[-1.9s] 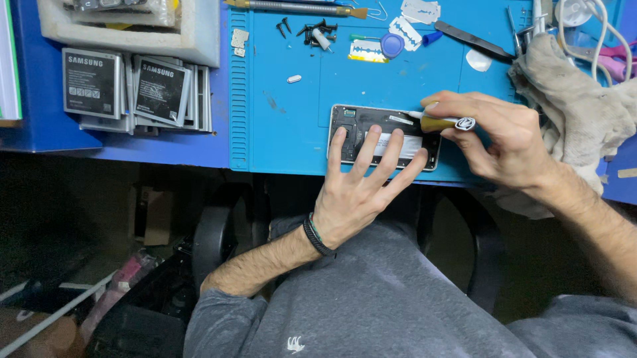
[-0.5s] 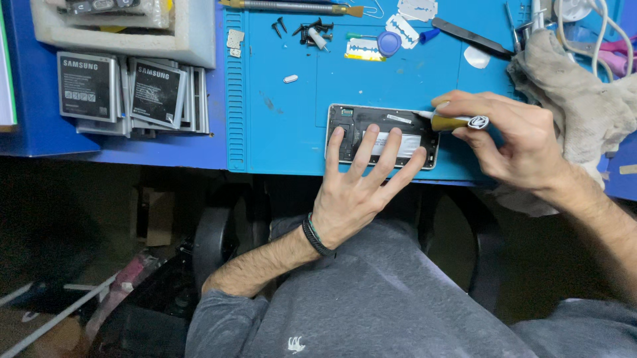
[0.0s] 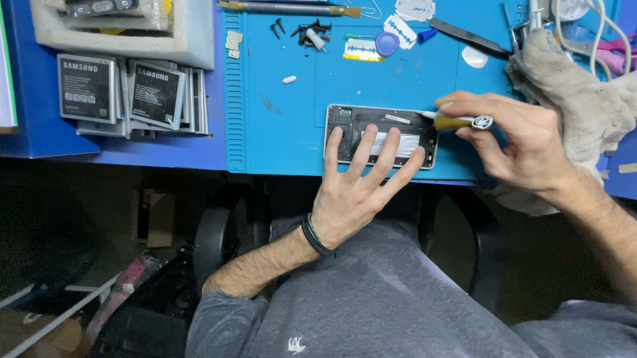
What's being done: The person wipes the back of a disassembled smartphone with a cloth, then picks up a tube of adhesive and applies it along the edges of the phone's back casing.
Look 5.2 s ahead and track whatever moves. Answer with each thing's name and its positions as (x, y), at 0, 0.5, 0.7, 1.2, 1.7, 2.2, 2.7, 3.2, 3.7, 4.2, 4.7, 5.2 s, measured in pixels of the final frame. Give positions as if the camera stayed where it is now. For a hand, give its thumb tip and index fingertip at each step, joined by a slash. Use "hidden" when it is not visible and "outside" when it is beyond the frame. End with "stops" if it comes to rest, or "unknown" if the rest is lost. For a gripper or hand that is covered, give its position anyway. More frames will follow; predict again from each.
yellow adhesive tube: (455, 121) (460, 122) (463, 123) (468, 122) (473, 124) (476, 124) (469, 134) (458, 139) (508, 133) (493, 129) stops
left hand: (390, 163)/(419, 150) (389, 162)/(420, 149) (389, 162)/(419, 149) (389, 162)/(420, 149) (390, 163)/(420, 149) (386, 163)/(420, 149) (390, 163)/(421, 148) (390, 163)/(421, 149) (408, 183)/(423, 134) (370, 149)/(355, 90) (370, 187)/(301, 75) (379, 177)/(299, 144)
right hand: (462, 125)/(448, 109) (468, 127)/(455, 111) (470, 127)/(457, 111) (475, 127)/(462, 111) (480, 128)/(468, 111) (483, 130)/(471, 112) (475, 137)/(465, 116) (472, 145)/(457, 124) (511, 148)/(520, 114) (497, 139)/(502, 113) (498, 137)/(499, 111) (493, 140)/(496, 112)

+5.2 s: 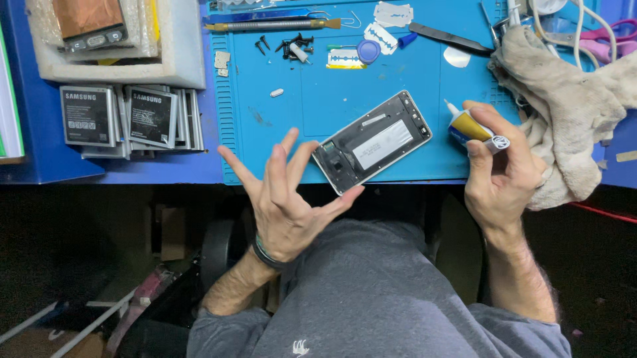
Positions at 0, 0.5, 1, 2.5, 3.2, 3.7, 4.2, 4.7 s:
opened smartphone: (371, 143) (380, 155) stops
yellow adhesive tube: (472, 128) (467, 121) (445, 104) (413, 112) (408, 119) (408, 122) stops
left hand: (369, 182)/(282, 156) (359, 191)/(319, 176) (379, 254)/(386, 152) (385, 238)/(379, 145) stops
right hand: (475, 139)/(478, 111) (471, 131)/(470, 106) (451, 106)/(440, 86) (417, 118)/(408, 95) (413, 124)/(404, 104) (415, 124)/(405, 107) (416, 125)/(407, 109) (416, 129)/(409, 110)

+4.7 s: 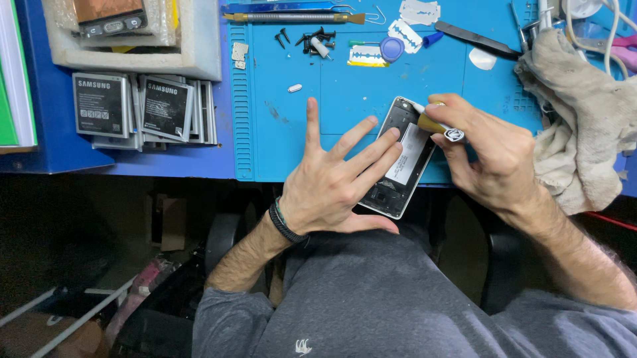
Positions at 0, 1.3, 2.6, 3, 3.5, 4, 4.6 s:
yellow adhesive tube: (434, 124) (443, 128) (449, 131) (449, 131) (452, 132) (456, 134) (461, 134)
right hand: (439, 129)/(433, 110) (450, 132)/(443, 113) (455, 136)/(449, 115) (456, 133)/(449, 115) (457, 136)/(452, 117) (463, 136)/(457, 118) (467, 138)/(462, 120)

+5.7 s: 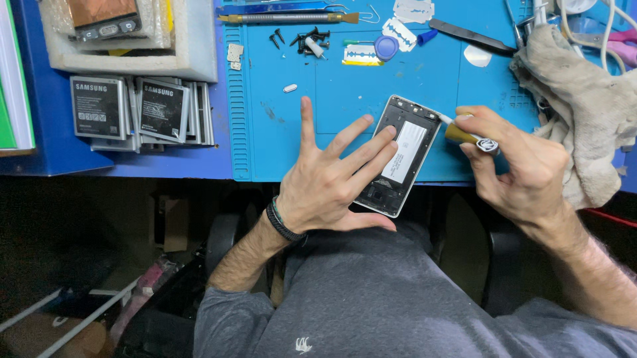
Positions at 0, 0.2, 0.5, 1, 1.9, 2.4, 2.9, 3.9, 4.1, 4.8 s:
opened smartphone: (396, 156) (396, 156) (397, 156) (397, 156) (395, 158) (393, 159) (389, 156) (410, 140) stops
yellow adhesive tube: (464, 134) (464, 134) (465, 135) (466, 137) (506, 125) (503, 123) (503, 124) (426, 100) (419, 103) (412, 102)
left hand: (401, 237)/(396, 145) (401, 237)/(396, 145) (401, 237)/(396, 145) (402, 237)/(395, 145) (390, 248)/(402, 141) (369, 161)/(395, 156) (401, 197)/(378, 146) (438, 188)/(407, 140) (438, 181)/(410, 137) (437, 179)/(403, 140)
right hand: (470, 138)/(465, 119) (472, 138)/(466, 120) (471, 139)/(467, 121) (472, 141)/(468, 122) (513, 133)/(513, 106) (511, 132)/(510, 106) (511, 130)/(509, 104) (435, 106)/(420, 85) (428, 107)/(411, 85) (420, 108)/(406, 86)

